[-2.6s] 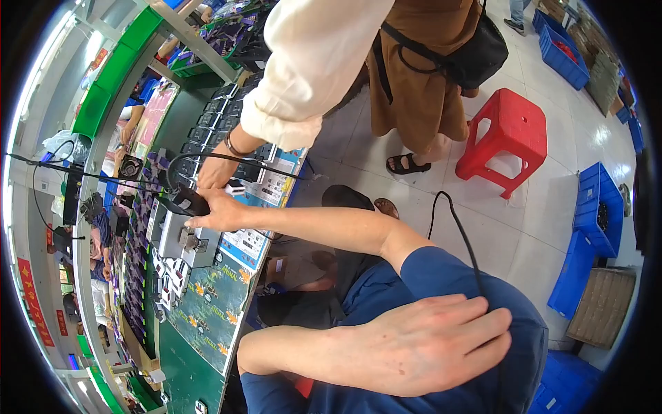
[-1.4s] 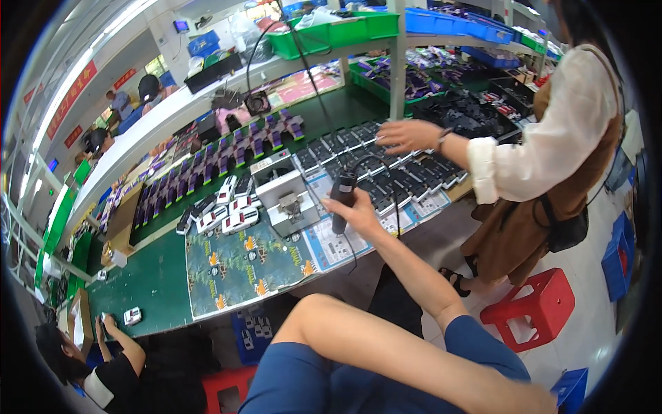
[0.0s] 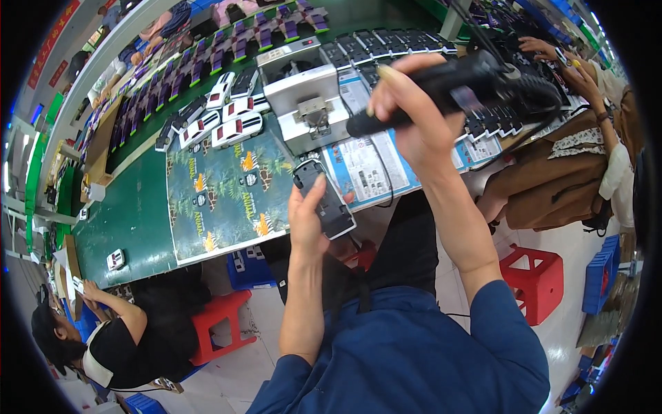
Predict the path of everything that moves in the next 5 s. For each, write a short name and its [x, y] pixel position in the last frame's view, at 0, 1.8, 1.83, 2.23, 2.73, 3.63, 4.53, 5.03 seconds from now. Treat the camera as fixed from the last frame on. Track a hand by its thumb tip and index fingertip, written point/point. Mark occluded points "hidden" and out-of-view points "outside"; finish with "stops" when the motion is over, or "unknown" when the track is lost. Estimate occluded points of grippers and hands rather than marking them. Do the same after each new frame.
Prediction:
black electric screwdriver: [434, 93] [357, 128] [358, 131] [365, 135] [364, 79] [372, 164] [365, 171] [362, 180]
white toy car with black underside: [324, 199] [323, 201] [323, 201] [323, 204] [302, 193] [301, 190] stops
left hand: [323, 180]/[322, 171] [329, 186]/[329, 174] [329, 186]/[329, 174] [330, 186]/[329, 175] [305, 190]/[297, 171] [311, 192]/[295, 169] [303, 184]/[297, 168] [291, 178]/[296, 168]
right hand: [388, 81]/[394, 74] [297, 153]/[314, 146] [298, 154]/[316, 146] [310, 152]/[325, 148] [316, 74]/[326, 74] [332, 172]/[344, 166] [314, 193]/[331, 186] [315, 200]/[330, 190]

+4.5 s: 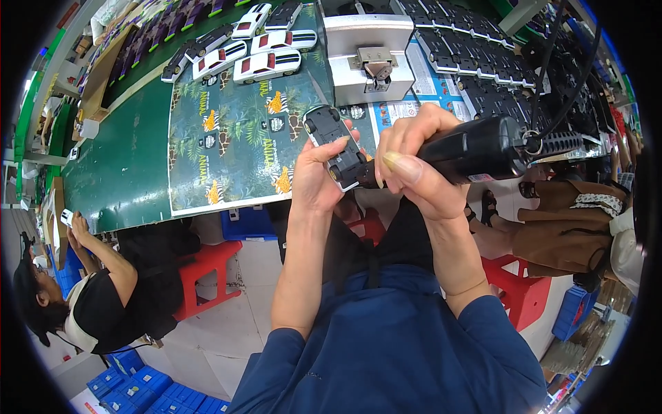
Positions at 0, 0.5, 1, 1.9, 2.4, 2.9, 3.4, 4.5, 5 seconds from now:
black electric screwdriver: [460, 152] [459, 163] [507, 166] [546, 191] [571, 177] [464, 32] [441, 34] [461, 105] [504, 78]
white toy car with black underside: [337, 147] [334, 146] [241, 137] hidden hidden hidden hidden hidden hidden
white toy car with black underside: hidden hidden hidden [441, 105] [444, 113] [348, 154] [352, 153] [356, 161] [324, 149]
left hand: [342, 141]/[336, 120] [331, 131]/[337, 121] [265, 167]/[246, 118] [432, 82]/[413, 70] [457, 114]/[441, 96] [352, 133]/[349, 126] [355, 133]/[357, 123] [367, 142]/[363, 130] [318, 130]/[321, 115]
right hand: [392, 163]/[408, 157] [396, 172]/[412, 163] [501, 158]/[496, 157] [512, 204]/[514, 181] [546, 168]/[545, 162] [404, 7]/[414, 15] [387, 19]/[397, 30] [387, 95]/[407, 96] [469, 50]/[466, 46]

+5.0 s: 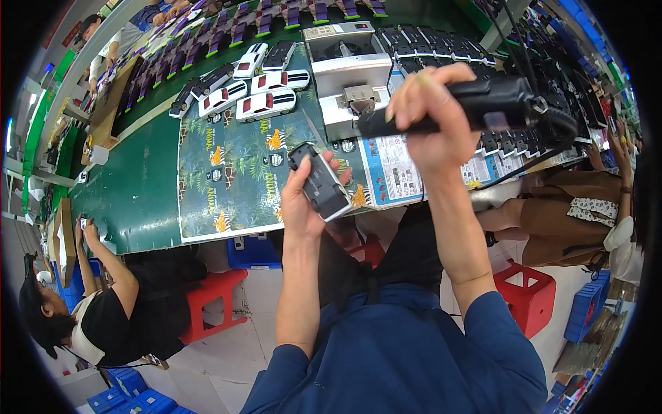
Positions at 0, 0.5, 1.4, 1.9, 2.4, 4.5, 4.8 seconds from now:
black electric screwdriver: [460, 106] [398, 57] [416, 179] [416, 183] [428, 199] [426, 77] [390, 51]
left hand: [313, 164]/[314, 150] [330, 186]/[319, 154] [328, 174]/[322, 156] [323, 169]/[320, 156] [298, 149]/[318, 147] [322, 157]/[324, 157] [340, 163]/[337, 158]
right hand: [426, 87]/[426, 83] [342, 54]/[355, 65] [351, 197]/[371, 187] [352, 198]/[371, 188] [369, 216]/[383, 197] [371, 63]/[381, 71] [336, 56]/[349, 64]

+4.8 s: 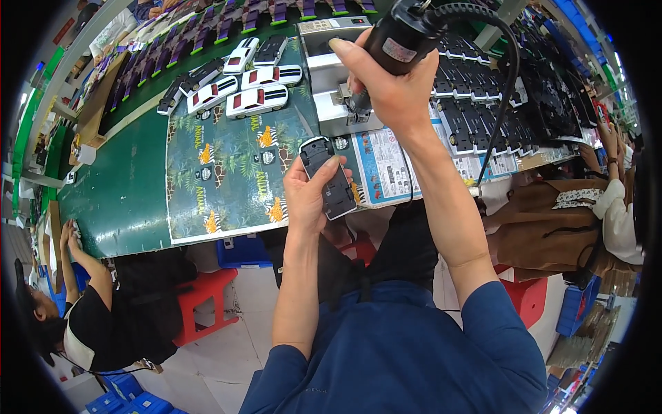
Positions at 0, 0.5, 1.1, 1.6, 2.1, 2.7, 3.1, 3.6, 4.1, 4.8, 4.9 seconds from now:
black electric screwdriver: [395, 47] [439, 114] [405, 121] [416, 128] [471, 106] [401, 47] [435, 154] [425, 151] [417, 158] [414, 175] [414, 180]
white toy car with black underside: [328, 178] [329, 183] [332, 156] [337, 168] [338, 181] [340, 176] [331, 182] [324, 174] [323, 169] [323, 172] [325, 175]
left hand: [335, 160]/[332, 155] [336, 162]/[337, 154] [344, 165]/[341, 153] [346, 168]/[342, 156] [317, 166]/[310, 150] [322, 179]/[304, 148] [321, 175]/[307, 148] [319, 173]/[306, 148] [320, 173]/[308, 149] [315, 166]/[310, 147] [316, 165]/[312, 146]
right hand: [339, 50]/[351, 59] [403, 100]/[403, 91] [334, 126]/[355, 124] [348, 127]/[362, 129] [416, 81]/[421, 84] [349, 51]/[360, 63] [381, 157]/[388, 156] [358, 168]/[370, 161] [352, 175]/[370, 165] [345, 190]/[364, 181] [348, 194]/[365, 183]

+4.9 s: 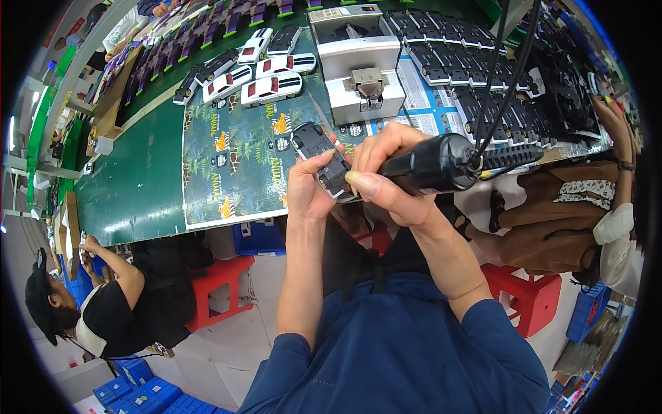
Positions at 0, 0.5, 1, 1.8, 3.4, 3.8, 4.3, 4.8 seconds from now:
black electric screwdriver: [422, 167] [458, 183] [478, 176] [549, 196] [438, 106] [428, 110] [439, 124] [447, 56]
white toy car with black underside: [323, 159] [243, 171] [77, 208] stops
white toy car with black underside: hidden hidden hidden [549, 130] [334, 162] [339, 150] [340, 167] [329, 167]
left hand: [328, 153]/[324, 134] [300, 178]/[277, 138] [278, 176]/[266, 159] [433, 122]/[423, 110] [366, 159]/[365, 150] [368, 163]/[367, 152] [366, 163]/[365, 152] [343, 178]/[328, 135]
right hand: [354, 180]/[372, 169] [425, 182]/[428, 174] [442, 185]/[439, 160] [515, 204]/[518, 181] [378, 100]/[394, 101] [354, 117]/[375, 118] [368, 123]/[386, 123] [395, 33]/[406, 42]

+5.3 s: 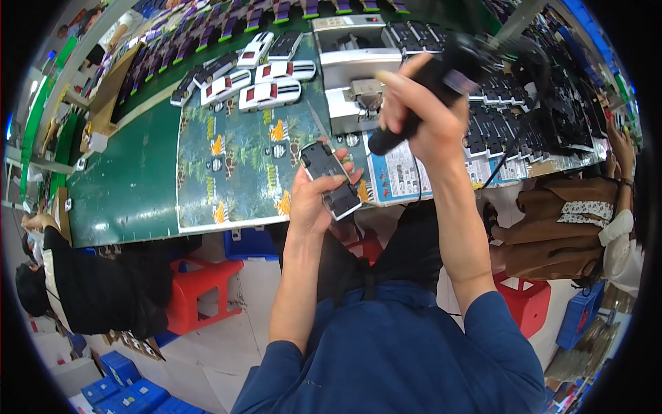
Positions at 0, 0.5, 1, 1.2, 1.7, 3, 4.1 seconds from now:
black electric screwdriver: [432, 91] [433, 163] [428, 164] [429, 165] [458, 192] [552, 221] [429, 68]
white toy car with black underside: [331, 180] [329, 185] [316, 182] [317, 183] [275, 156] [88, 163] [88, 163]
white toy car with black underside: hidden hidden hidden hidden hidden [438, 131] [338, 182]
left hand: [341, 179]/[325, 142] [339, 177]/[324, 142] [334, 179]/[325, 144] [334, 179]/[325, 146] [344, 162]/[317, 125] [442, 134]/[419, 110] [342, 165]/[342, 158]
right hand: [388, 82]/[395, 90] [376, 176]/[390, 172] [370, 183]/[387, 176] [370, 182]/[387, 179] [424, 196]/[423, 179] [526, 228]/[525, 211] [387, 50]/[391, 60]

